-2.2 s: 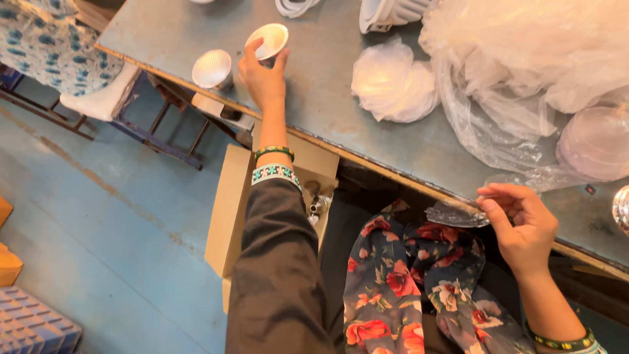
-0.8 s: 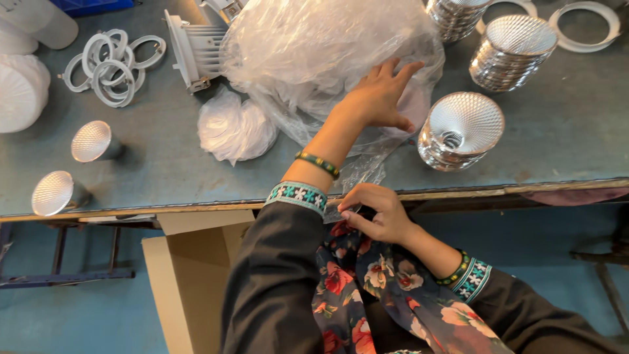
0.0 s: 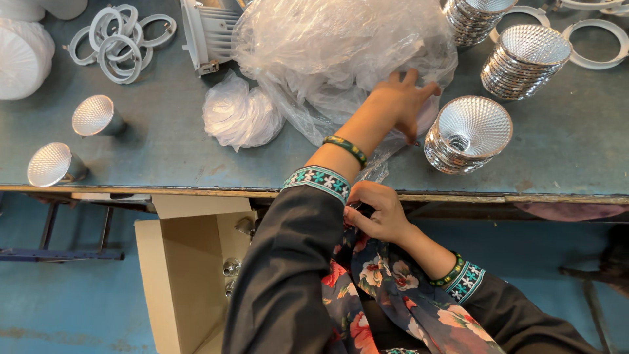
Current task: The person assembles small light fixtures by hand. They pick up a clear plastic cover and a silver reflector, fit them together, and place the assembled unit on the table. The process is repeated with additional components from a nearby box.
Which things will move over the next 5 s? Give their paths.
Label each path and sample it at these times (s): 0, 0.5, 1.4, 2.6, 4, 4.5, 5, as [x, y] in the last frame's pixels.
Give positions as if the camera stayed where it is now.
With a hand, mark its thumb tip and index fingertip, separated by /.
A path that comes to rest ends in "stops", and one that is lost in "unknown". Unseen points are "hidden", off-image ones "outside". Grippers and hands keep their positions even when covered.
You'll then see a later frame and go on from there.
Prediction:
stack of round plastic covers: [426, 114] [423, 115] [356, 101] [342, 135] stops
large crumpled clear plastic bag: [339, 54] [339, 54] [339, 54] [339, 54] [348, 32] [348, 32] [360, 28]
left hand: [407, 146]/[439, 91] [406, 144]/[433, 93] [370, 116]/[364, 68] [345, 175]/[357, 102] [373, 41]/[349, 5] [368, 32]/[366, 19] [388, 82]/[378, 50]

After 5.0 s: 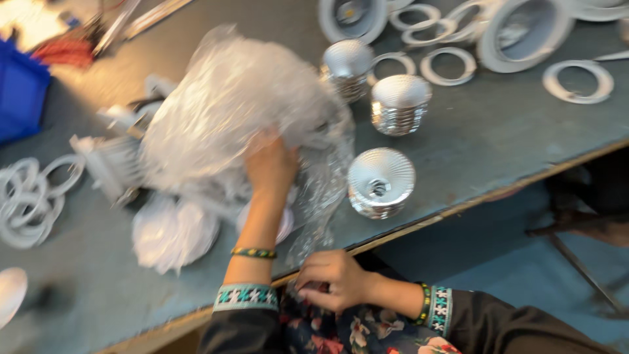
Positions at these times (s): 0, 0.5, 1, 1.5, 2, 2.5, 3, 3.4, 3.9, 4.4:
clear round plastic cover: [295, 293] [295, 297] [296, 300] [306, 325] [315, 340] [291, 315] [298, 311] [293, 314] [288, 293] [326, 230]
silver reflector cup: [381, 176] [381, 176] [381, 176] [381, 176] [381, 176] [383, 169] [383, 170] [398, 163] [375, 167] [384, 162]
left hand: [295, 148]/[276, 126] [254, 177]/[248, 168] [293, 270]/[293, 247] [285, 331]/[294, 287] outside/[304, 293] [274, 335]/[280, 280] [291, 329]/[282, 281] [287, 329]/[280, 280] [288, 306]/[264, 260] [316, 249]/[297, 201]
right hand: [307, 295]/[306, 288] [303, 281]/[299, 274] [294, 272]/[277, 275] [302, 295]/[296, 300] [301, 318]/[293, 314] [382, 199]/[401, 136] [367, 201]/[384, 135] [392, 202]/[413, 122] [358, 205]/[374, 148] [387, 194]/[396, 138]

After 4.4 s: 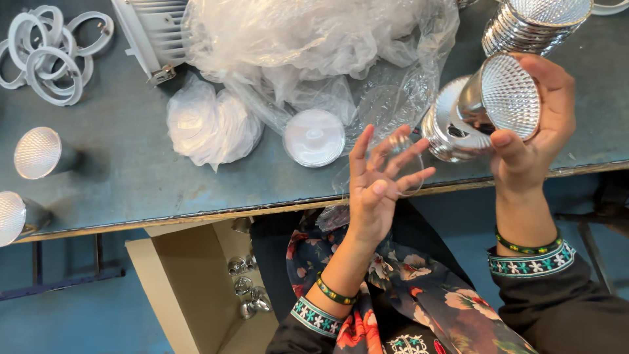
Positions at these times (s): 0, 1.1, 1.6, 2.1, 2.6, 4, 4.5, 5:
clear round plastic cover: [398, 165] [298, 243] [325, 235] [332, 234] [339, 235] [338, 246] stops
silver reflector cup: [501, 98] [355, 210] [348, 222] [345, 228] [348, 231] [355, 239] stops
left hand: [384, 183]/[369, 125] [279, 275]/[270, 214] [349, 262]/[311, 204] [359, 265]/[327, 213] [355, 265]/[327, 209] [365, 278]/[332, 231] stops
right hand: [500, 138]/[528, 69] [394, 183]/[346, 178] [369, 231]/[351, 186] [363, 253]/[348, 200] [361, 263]/[350, 216] [368, 255]/[344, 211] stops

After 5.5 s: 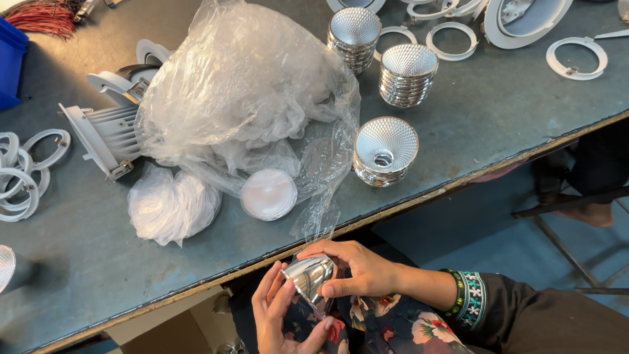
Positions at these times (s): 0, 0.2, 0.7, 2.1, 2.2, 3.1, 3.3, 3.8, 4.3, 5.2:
clear round plastic cover: [301, 293] [301, 294] [302, 293] [299, 298] [291, 297] hidden hidden hidden hidden [280, 299]
left hand: [332, 315]/[290, 279] [332, 316]/[289, 280] [334, 316]/[290, 279] [297, 299]/[276, 270] [279, 277]/[282, 269] [282, 280]/[276, 258] [285, 282]/[276, 258] [288, 287]/[277, 260] [289, 293]/[274, 262] [299, 313]/[266, 279]
right hand: [325, 293]/[300, 258] [325, 295]/[300, 259] [327, 293]/[301, 259] [331, 298]/[310, 260] [333, 300]/[313, 261] [334, 325]/[307, 271] [336, 322]/[309, 273] [335, 320]/[310, 272] [335, 320]/[311, 269] [328, 318]/[303, 260]

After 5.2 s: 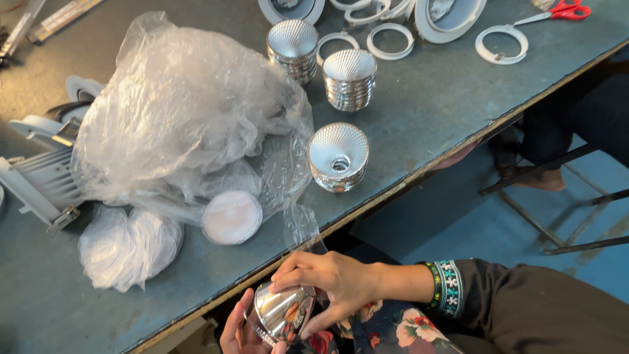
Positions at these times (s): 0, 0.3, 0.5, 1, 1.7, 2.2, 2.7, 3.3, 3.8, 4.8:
clear round plastic cover: [261, 327] [260, 328] [260, 327] [256, 332] [260, 330] [260, 331] [261, 333] [259, 335] [259, 341] [268, 347]
silver reflector cup: [284, 311] [283, 313] [283, 312] [286, 319] [289, 323] [293, 325] [297, 323] [296, 321] [296, 327] [305, 339]
left hand: [283, 337]/[245, 308] [283, 338]/[243, 307] [285, 336]/[243, 306] [278, 338]/[240, 309] [283, 336]/[235, 310] [284, 337]/[233, 310] [283, 338]/[231, 312] [281, 346]/[232, 318] [281, 346]/[231, 320] [290, 346]/[241, 321]
right hand: [308, 338]/[275, 284] [305, 343]/[274, 290] [307, 341]/[275, 291] [309, 345]/[275, 296] [315, 347]/[277, 301] [317, 349]/[282, 301] [316, 347]/[285, 302] [316, 345]/[284, 301] [316, 350]/[284, 305] outside/[291, 317]

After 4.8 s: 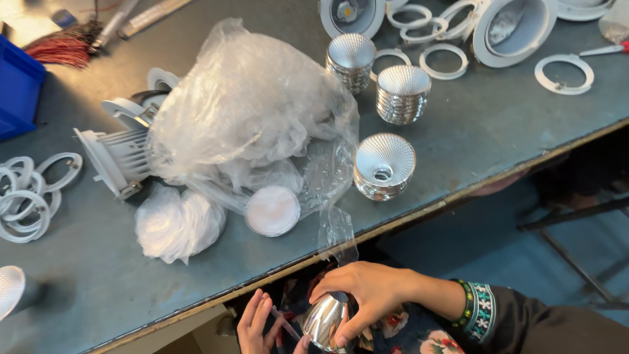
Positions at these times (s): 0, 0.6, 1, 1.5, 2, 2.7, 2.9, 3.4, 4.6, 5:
clear round plastic cover: [287, 324] [282, 311] [284, 309] [285, 313] [283, 306] [279, 311] [278, 311] [279, 311] [292, 309] [296, 300]
silver reflector cup: [327, 321] [323, 306] [325, 305] [328, 307] [328, 300] [328, 297] [326, 297] [326, 291] [311, 270] [314, 264]
left hand: [307, 326]/[264, 295] [303, 319]/[259, 289] [306, 318]/[264, 287] [307, 317]/[267, 289] [306, 314]/[270, 286] [298, 315]/[259, 289] [298, 315]/[259, 288] [298, 316]/[259, 289] [316, 320]/[276, 284] [322, 315]/[276, 274]
right hand: [345, 344]/[314, 298] [341, 330]/[314, 284] [342, 329]/[314, 283] [342, 330]/[315, 285] [342, 324]/[317, 280] [340, 320]/[321, 277] [339, 319]/[319, 276] [337, 311]/[319, 270] [330, 288]/[298, 246] [326, 274]/[304, 238]

